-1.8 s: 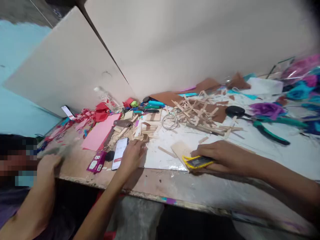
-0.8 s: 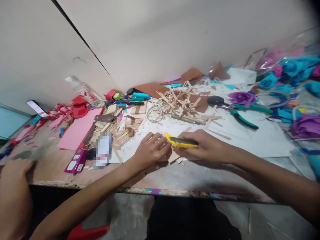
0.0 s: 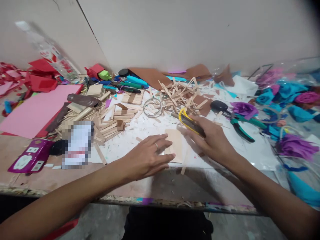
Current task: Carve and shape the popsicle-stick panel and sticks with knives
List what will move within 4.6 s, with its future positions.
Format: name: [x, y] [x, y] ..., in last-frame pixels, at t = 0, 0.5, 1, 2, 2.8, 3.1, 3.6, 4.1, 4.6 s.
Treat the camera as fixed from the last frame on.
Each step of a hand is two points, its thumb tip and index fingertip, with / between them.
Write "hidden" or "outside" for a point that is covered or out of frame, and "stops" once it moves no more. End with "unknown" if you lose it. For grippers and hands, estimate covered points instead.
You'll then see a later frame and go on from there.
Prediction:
yellow utility knife: [191, 124] [220, 114] [221, 119] [182, 130] stops
wooden-handled carving knife: [176, 115] [176, 115] [176, 115] hidden [202, 114] [203, 119] [204, 132] [205, 134] [211, 129]
popsicle-stick panel: [174, 145] [176, 152] [177, 157] [177, 153] stops
left hand: [168, 165]/[174, 157] [171, 171]/[181, 149] [169, 186]/[180, 165] [169, 175]/[181, 159] [167, 176]/[179, 160] [168, 177]/[178, 162] [168, 174]/[178, 162] [168, 171]/[178, 163] [167, 163]/[169, 162]
right hand: [188, 131]/[187, 119] [203, 120]/[208, 124] [220, 106]/[209, 112] [178, 113]/[179, 116] [200, 101]/[197, 113] [210, 103]/[196, 134] [207, 118]/[201, 144] [204, 115]/[198, 148] [225, 110]/[207, 141]

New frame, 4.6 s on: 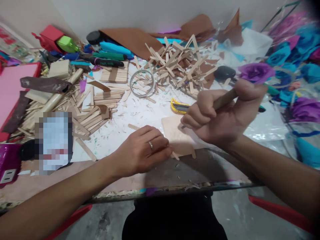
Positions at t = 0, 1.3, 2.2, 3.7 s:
wooden-handled carving knife: [223, 101] [232, 106] [266, 99] [246, 94]
left hand: [168, 150]/[170, 149] [106, 106]/[111, 107] [119, 98]/[123, 100] [179, 166]/[182, 142]
right hand: [282, 47]/[223, 117] [252, 87]/[229, 124] outside/[250, 118] [283, 55]/[237, 116]

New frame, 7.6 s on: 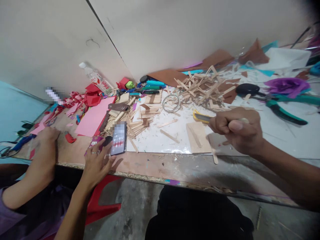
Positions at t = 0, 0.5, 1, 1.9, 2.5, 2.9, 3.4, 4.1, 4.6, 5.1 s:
wooden-handled carving knife: hidden hidden [239, 119] [234, 111] [226, 114] [221, 114] [222, 109] [219, 114] [221, 126] [221, 121]
left hand: [114, 156]/[113, 144] [115, 158]/[117, 148] [137, 156]/[140, 141] [198, 164]/[209, 143] [198, 169]/[208, 146] [200, 169]/[209, 146] [200, 164]/[209, 146] stops

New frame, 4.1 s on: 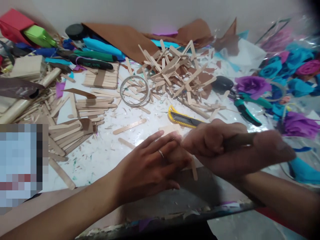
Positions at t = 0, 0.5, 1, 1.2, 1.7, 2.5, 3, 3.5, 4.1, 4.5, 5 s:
wooden-handled carving knife: [238, 140] [243, 167] [232, 149] [236, 151] [244, 149] [258, 145] [253, 139] [241, 143] [273, 146] [255, 147] [247, 141]

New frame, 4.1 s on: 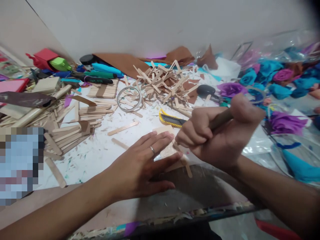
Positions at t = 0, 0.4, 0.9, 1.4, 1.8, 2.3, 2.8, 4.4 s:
wooden-handled carving knife: [220, 120] [211, 125] [207, 122] [205, 120] [207, 124] [206, 124] [202, 124] [284, 108]
right hand: [246, 67]/[220, 135] [225, 96]/[211, 140] [224, 86]/[207, 138] [225, 78]/[209, 134] [239, 85]/[208, 139] [234, 89]/[207, 140] [197, 105]/[205, 140] unknown

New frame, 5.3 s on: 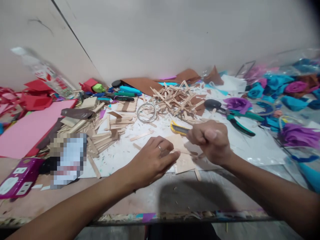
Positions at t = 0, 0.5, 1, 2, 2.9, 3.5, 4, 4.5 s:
wooden-handled carving knife: [213, 135] [203, 141] [220, 145] [211, 119] [224, 112] [195, 128] [217, 126] [215, 130]
left hand: [174, 162]/[180, 155] [134, 128]/[137, 127] [121, 122]/[125, 124] [176, 188]/[184, 156] [178, 195]/[188, 163] [175, 191]/[186, 161] [181, 193]/[191, 163] [181, 193]/[192, 163]
right hand: [200, 130]/[207, 146] [178, 150]/[183, 153] [195, 109]/[192, 109] [222, 99]/[216, 130] [188, 116]/[209, 127] [184, 131]/[186, 130] [220, 104]/[214, 139] [210, 114]/[213, 140]

